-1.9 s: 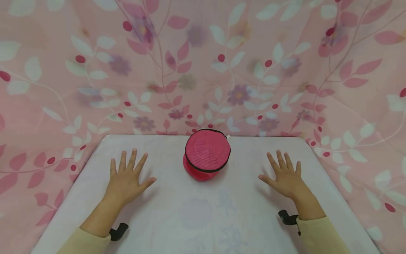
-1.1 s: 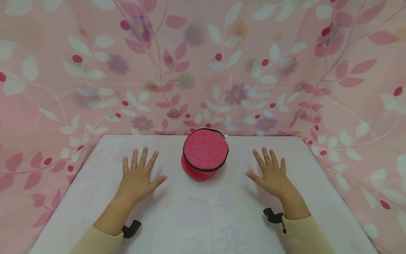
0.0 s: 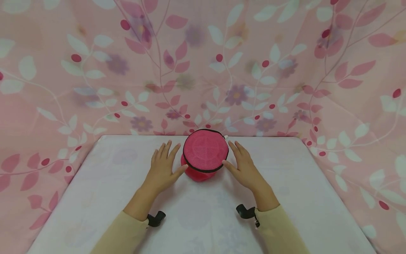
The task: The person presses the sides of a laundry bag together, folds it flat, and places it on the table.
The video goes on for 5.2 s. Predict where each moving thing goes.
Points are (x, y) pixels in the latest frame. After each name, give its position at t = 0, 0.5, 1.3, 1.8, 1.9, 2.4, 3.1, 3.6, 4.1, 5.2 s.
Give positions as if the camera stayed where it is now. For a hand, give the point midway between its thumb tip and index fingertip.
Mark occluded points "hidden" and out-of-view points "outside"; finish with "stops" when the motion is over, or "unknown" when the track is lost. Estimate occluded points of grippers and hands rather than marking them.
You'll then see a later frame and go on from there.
left hand: (182, 156) (185, 151) (190, 147) (192, 145) (193, 145) (193, 144) (195, 146) stops
right hand: (225, 153) (220, 148) (217, 147) (215, 146) (215, 146) (215, 145) (217, 144) (217, 145) (218, 146) (216, 148)

